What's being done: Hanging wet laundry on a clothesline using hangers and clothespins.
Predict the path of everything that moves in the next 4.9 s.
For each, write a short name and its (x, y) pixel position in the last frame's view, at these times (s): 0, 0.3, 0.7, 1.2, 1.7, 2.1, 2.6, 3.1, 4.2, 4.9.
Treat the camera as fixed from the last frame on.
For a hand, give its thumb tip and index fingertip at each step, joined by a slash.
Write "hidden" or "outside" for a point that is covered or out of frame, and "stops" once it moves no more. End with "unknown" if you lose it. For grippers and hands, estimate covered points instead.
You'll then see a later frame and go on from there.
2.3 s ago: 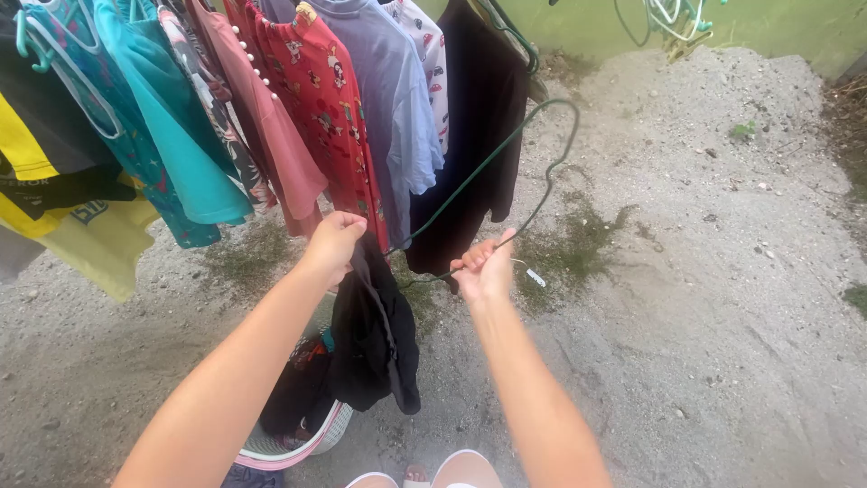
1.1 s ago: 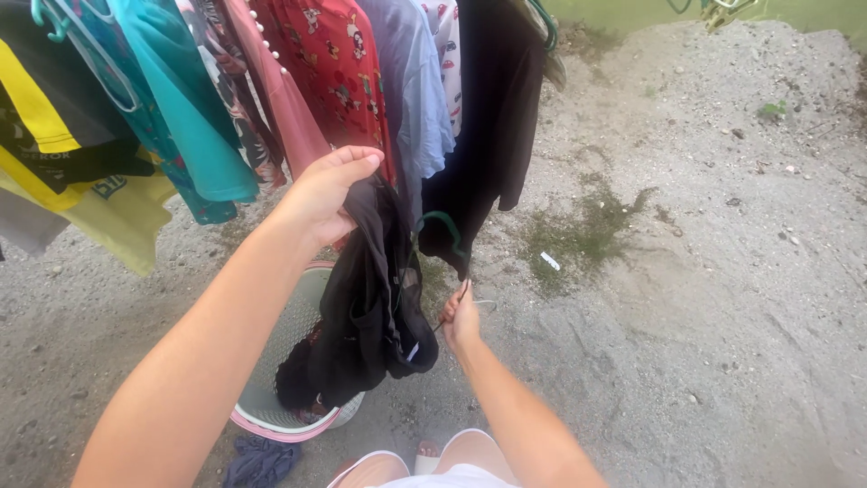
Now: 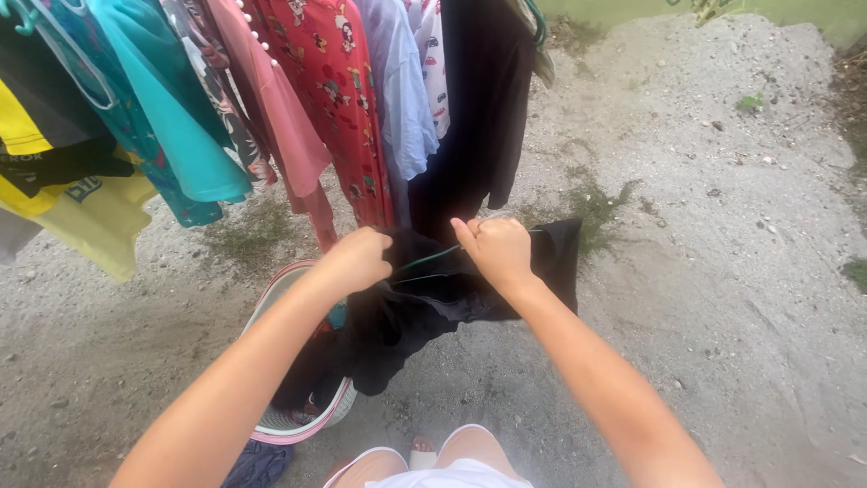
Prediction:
black pants: (433, 301) (451, 296) (438, 301) (433, 300) (415, 285) (413, 287) (440, 284) (541, 219) (579, 146) (566, 142)
green wire hanger: (454, 258) (459, 253) (473, 232) (473, 238) (455, 214) (453, 235) (492, 215) (584, 108) (569, 37) (564, 38)
left hand: (383, 267)/(382, 257) (424, 261)/(416, 259) (429, 226)/(428, 222) (405, 247)/(446, 216) (400, 211)/(420, 194) (429, 223)/(431, 233) (472, 202)/(474, 218) (588, 113)/(591, 110) (579, 46)/(575, 36) (564, 38)/(563, 49)
right hand: (452, 226)/(476, 245) (447, 221)/(473, 241) (502, 225)/(512, 204) (552, 215)/(559, 216) (517, 208)/(518, 198) (505, 231)/(518, 231) (543, 206)/(550, 196) (626, 99)/(622, 81) outside outside

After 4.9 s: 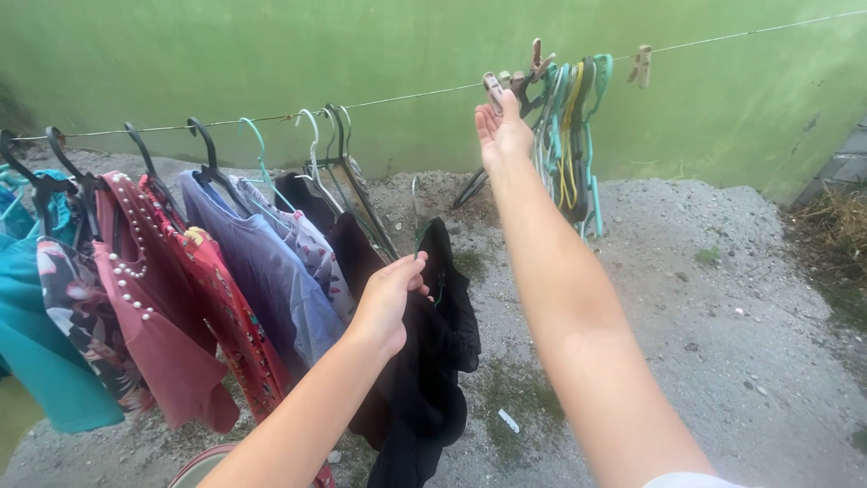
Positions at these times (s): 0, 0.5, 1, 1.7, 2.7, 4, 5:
black pants: (431, 359) (413, 379) (425, 423) (418, 434) (424, 436) (475, 315) (442, 298)
green wire hanger: (424, 258) (424, 257) (441, 265) (449, 356) (459, 340) (424, 154) (402, 176)
pale pink clothespin: (494, 92) (438, 205) (420, 285) (399, 380) (421, 413) (469, 198) (445, 217)
bunch of black and wooden hangers: (355, 197) (355, 197) (355, 197) (365, 197) (491, 186) (508, 199) (507, 201)
dark maroon garment on white hanger: (359, 271) (359, 271) (359, 271) (359, 271) (359, 271) (359, 271) (387, 325)
left hand: (421, 260)/(427, 265) (417, 267)/(427, 261) (433, 290)/(446, 282) (434, 332)/(446, 337) (445, 360)/(458, 362) (438, 155)/(452, 165) (393, 230)/(387, 232)
right hand: (510, 90)/(497, 100) (466, 180)/(455, 179) (427, 341)/(411, 333) (359, 208)/(367, 174) (485, 175)/(513, 138) (497, 190)/(520, 176) (495, 196)/(517, 179)

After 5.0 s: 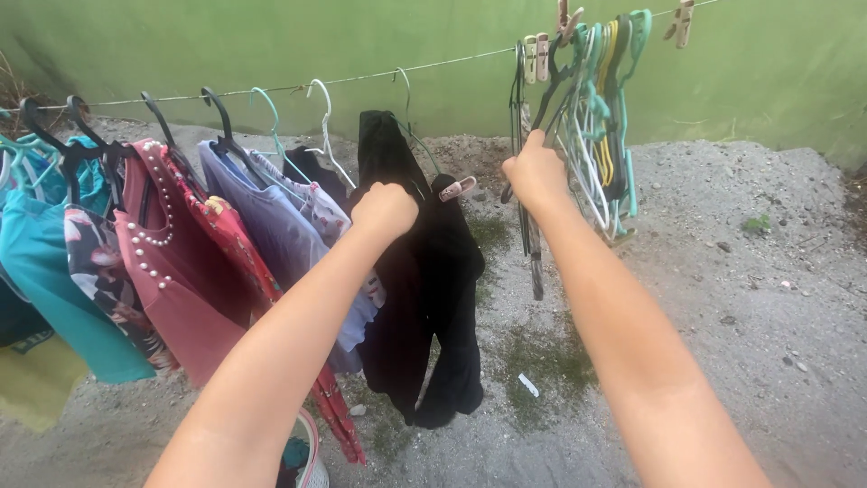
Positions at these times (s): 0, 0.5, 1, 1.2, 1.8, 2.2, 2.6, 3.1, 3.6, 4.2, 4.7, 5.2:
black pants: (447, 264) (447, 264) (436, 282) (433, 279) (388, 310) stops
green wire hanger: (413, 142) (413, 142) (401, 143) (401, 143) (327, 135) hidden hidden hidden hidden hidden hidden hidden
pale pink clothespin: (457, 188) (457, 188) (447, 184) (438, 186) (416, 174) (416, 174) hidden hidden hidden hidden hidden hidden
bunch of black and wooden hangers: (524, 169) (520, 173) (505, 164) (503, 160) (399, 199) stops
dark maroon garment on white hanger: (396, 298) (393, 322) (466, 337) stops
left hand: (403, 201)/(397, 202) (409, 191)/(404, 186) (436, 159)/(432, 161) (415, 161)/(410, 166) (213, 321)/(237, 314) outside outside outside outside outside outside outside
right hand: (511, 164)/(536, 146) (506, 158)/(534, 141) (491, 168)/(518, 148) (483, 175)/(524, 139) (262, 324)/(257, 309) (172, 458)/(185, 436) outside outside outside outside (177, 486)/(168, 464) (190, 467)/(195, 451)

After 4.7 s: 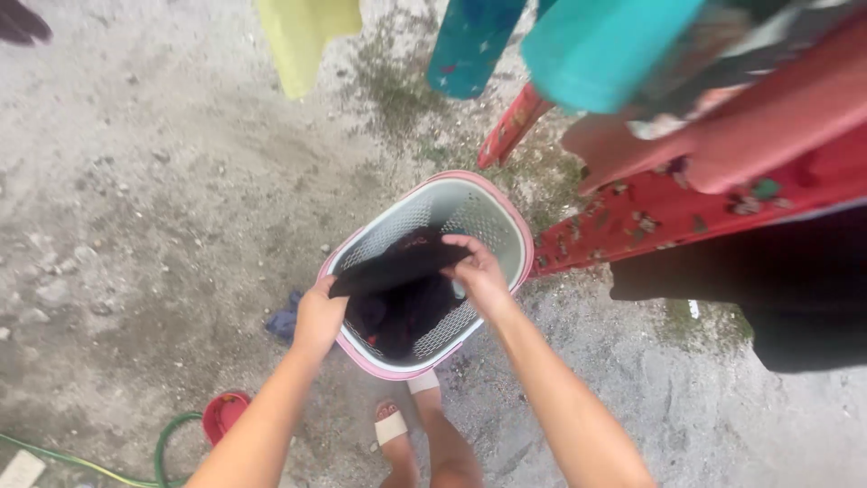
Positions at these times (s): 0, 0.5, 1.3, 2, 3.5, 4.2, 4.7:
black and orange shorts: (400, 278) (446, 310) (631, 335) (789, 418) (684, 442) (667, 389) (666, 413)
left hand: (352, 293)/(347, 280) (427, 280)/(423, 268) (600, 227)/(562, 224) (743, 404)/(734, 355) outside outside outside
right hand: (454, 270)/(445, 237) (547, 291)/(552, 271) (852, 368)/(839, 359) outside (642, 423)/(630, 399) (739, 462)/(710, 446) (802, 484)/(803, 482)

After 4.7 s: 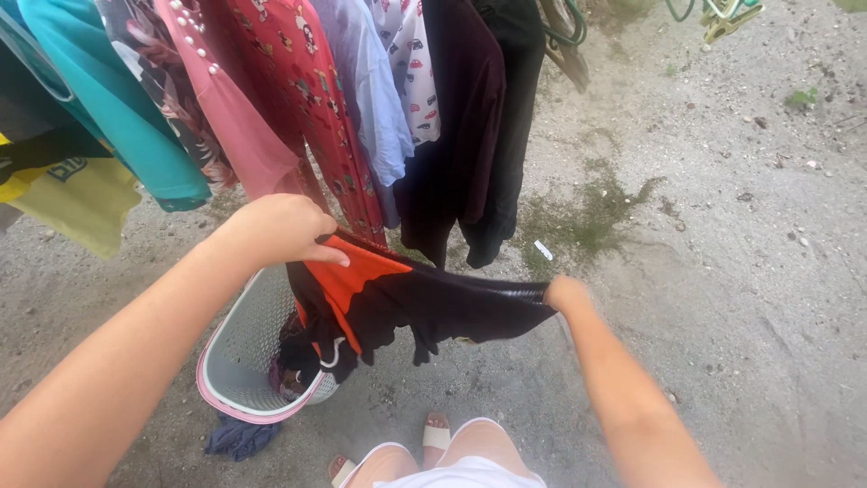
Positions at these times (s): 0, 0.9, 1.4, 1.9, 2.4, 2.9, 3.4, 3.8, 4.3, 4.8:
black and orange shorts: (406, 301) (438, 288) (410, 277) (418, 240) (443, 213) (438, 195) (427, 205) (432, 218) (444, 235) (414, 267)
green wire hanger: hidden hidden hidden hidden outside outside outside outside (688, 141) (554, 172)
left hand: (342, 265)/(315, 237) (422, 244)/(411, 243) (391, 211)/(383, 214) (408, 180)/(392, 183) (435, 73)/(430, 99) (429, 63)/(434, 83) (415, 73)/(420, 93) (429, 98)/(433, 111) (468, 145)/(452, 147) (438, 194)/(411, 189)
right hand: (549, 296)/(555, 295) (462, 241)/(453, 228) (458, 234)/(442, 219) (468, 206)/(452, 190) outside outside outside outside (674, 5)/(638, 43) (546, 108)/(538, 138)

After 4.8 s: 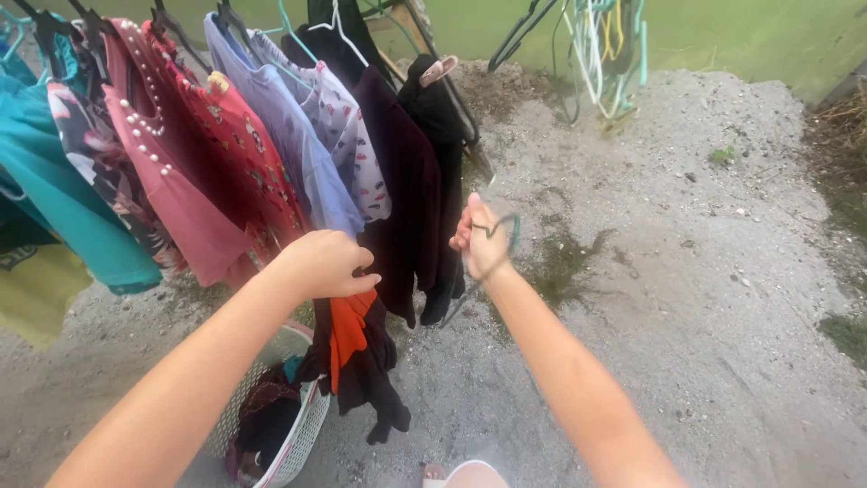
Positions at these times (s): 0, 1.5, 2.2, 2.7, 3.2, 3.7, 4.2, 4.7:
black and orange shorts: (355, 350) (362, 341) (379, 338) (378, 355) (386, 294) (391, 270) (399, 257) (393, 258)
green wire hanger: (485, 251) (426, 301) (398, 283) (405, 259) (418, 193) (427, 163) (417, 161) (418, 156)
pale yellow clothespin: outside outside outside outside outside outside outside (506, 39)
left hand: (376, 280)/(352, 274) (357, 277)/(295, 260) (382, 323)/(356, 313) (389, 276)/(387, 287) (379, 221)/(386, 232) (386, 184)/(396, 199) stops
right hand: (475, 194)/(470, 220) (444, 276)/(436, 294) (398, 257)/(413, 265) (405, 232)/(412, 245) (509, 138)/(498, 140) outside outside (512, 50)/(524, 36)

